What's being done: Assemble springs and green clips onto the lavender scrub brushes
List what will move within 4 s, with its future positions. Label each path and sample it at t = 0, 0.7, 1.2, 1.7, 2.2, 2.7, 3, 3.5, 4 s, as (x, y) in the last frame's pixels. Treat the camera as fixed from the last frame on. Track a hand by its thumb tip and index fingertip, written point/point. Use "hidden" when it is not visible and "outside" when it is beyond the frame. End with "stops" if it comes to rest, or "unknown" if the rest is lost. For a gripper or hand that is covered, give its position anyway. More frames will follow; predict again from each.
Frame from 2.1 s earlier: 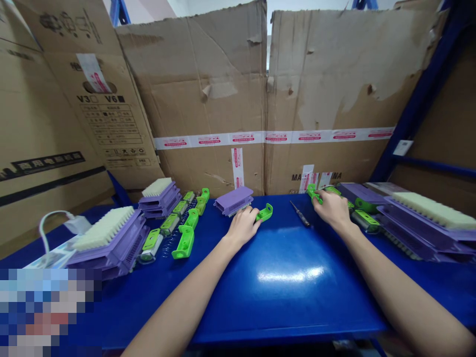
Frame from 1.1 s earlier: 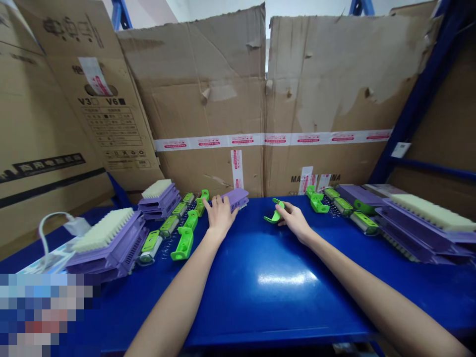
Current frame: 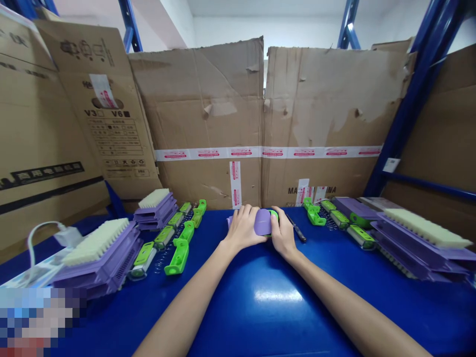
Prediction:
lavender scrub brush: (250, 223) (249, 230) (250, 228) (234, 216) (231, 214) (233, 213) (233, 213) (234, 212) (238, 211)
green end cap: (273, 217) (269, 223) (257, 221) (248, 219) (245, 216) (248, 215) (248, 214) (249, 213) (253, 212)
left hand: (266, 235)/(260, 211) (265, 238)/(266, 219) (264, 237)/(266, 215) (246, 222)/(241, 212) (242, 220)/(233, 208) (241, 221)/(235, 210) stops
right hand: (274, 215)/(270, 207) (273, 218)/(268, 207) (270, 215)/(271, 202) (331, 216)/(334, 214) (335, 222)/(344, 219) (338, 217)/(349, 220) (340, 220)/(349, 221) (344, 223)/(352, 224) (349, 205)/(345, 196)

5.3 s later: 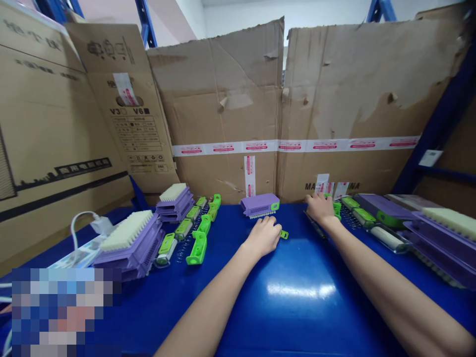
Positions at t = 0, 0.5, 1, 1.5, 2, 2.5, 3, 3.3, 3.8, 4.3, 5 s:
flat green clip: (283, 234) (276, 230) (274, 231) (271, 230) (271, 230) (270, 228) (271, 221) (272, 217) (273, 216) (269, 213) (272, 219)
metal coil spring: hidden hidden hidden (296, 201) (296, 217) (298, 213) (297, 213) (295, 213) (296, 217) (296, 217) (295, 221)
left hand: (279, 234)/(277, 234) (275, 234)/(274, 227) (276, 217)/(275, 210) (274, 212)/(273, 205) (273, 221)/(273, 219) (274, 234)/(270, 229) (276, 220)/(280, 213) (285, 222)/(284, 211) (281, 221)/(281, 207) (274, 218)/(277, 201) (275, 221)/(277, 209)
right hand: (309, 205)/(307, 200) (304, 202)/(298, 199) (280, 212)/(271, 198) (280, 205)/(278, 207) (278, 215)/(280, 215) (283, 216)/(283, 213) (284, 216)/(283, 213) (284, 217)/(282, 213) (286, 217)/(284, 212) (277, 219)/(276, 214) (279, 225)/(275, 217)

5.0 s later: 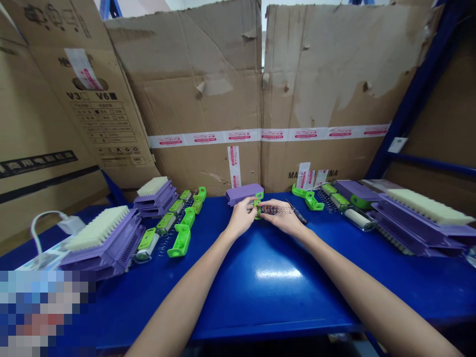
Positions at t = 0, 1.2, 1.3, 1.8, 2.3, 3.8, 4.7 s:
metal coil spring: (276, 209) (277, 199) (278, 197) (276, 201) (276, 204) (272, 209) (275, 210)
right hand: (261, 214)/(257, 207) (263, 208)/(265, 200) (263, 208)/(264, 199) (260, 210)/(261, 206) (260, 210)/(261, 205) (262, 212)/(257, 206) (261, 213)/(257, 208)

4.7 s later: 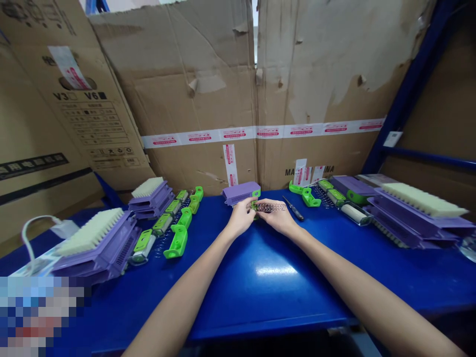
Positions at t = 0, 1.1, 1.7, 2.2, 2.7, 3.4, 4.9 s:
metal coil spring: (271, 207) (269, 207) (270, 202) (267, 202) (270, 203) (268, 209) (267, 223)
left hand: (255, 212)/(261, 198) (256, 213)/(257, 201) (257, 214)/(257, 197) (253, 217)/(259, 199) (254, 213)/(258, 198) (256, 211)/(259, 203) (254, 223)/(261, 205)
right hand: (257, 211)/(253, 206) (255, 216)/(253, 211) (254, 213)/(253, 207) (254, 216)/(253, 211) (254, 213)/(254, 210) (253, 214)/(252, 210) (255, 218)/(255, 218)

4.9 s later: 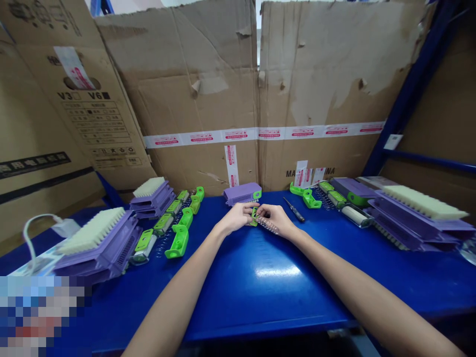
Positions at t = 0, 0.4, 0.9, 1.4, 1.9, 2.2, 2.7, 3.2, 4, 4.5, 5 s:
lavender scrub brush: (242, 192) (242, 192) (242, 192) (242, 192) (242, 192) (242, 192) (242, 192) (242, 192) (237, 206) stops
flat green clip: (254, 215) (251, 209) (246, 201) (247, 209) (254, 207) (257, 203) (259, 204) (266, 205) (272, 205) (277, 206) (262, 199)
metal coil spring: (268, 224) (266, 209) (269, 201) (265, 201) (256, 189) (250, 182) (248, 186) (261, 187) (270, 199) (263, 201) (259, 203)
left hand: (255, 224)/(262, 206) (256, 217)/(256, 200) (254, 210)/(249, 196) (256, 217)/(246, 205) (262, 212)/(249, 210) (259, 204)/(248, 204) (260, 205)/(253, 207) (236, 207)/(232, 193) (258, 212)/(241, 195) (253, 218)/(252, 191) (251, 212)/(248, 191)
right hand: (257, 219)/(256, 219) (253, 214)/(250, 205) (260, 201)/(260, 201) (267, 195)/(268, 198) (258, 202)/(259, 195) (262, 201)/(261, 197) (261, 201)/(261, 194) (267, 197)/(272, 190) (290, 193)/(286, 187) (274, 195)/(271, 188) (260, 201)/(261, 192)

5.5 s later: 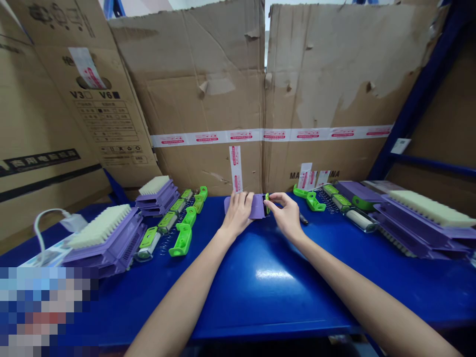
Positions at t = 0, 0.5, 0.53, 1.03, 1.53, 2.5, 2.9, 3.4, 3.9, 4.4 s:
clear and white cartridge: (361, 220) (361, 220) (361, 220) (361, 220) (361, 220) hidden hidden (319, 196) (281, 210) (277, 209)
right hand: (265, 200)/(268, 199) (264, 202)/(265, 204) (264, 203)/(264, 205) (262, 205)/(256, 207) (261, 206)/(255, 203) (347, 212)/(349, 209) unknown

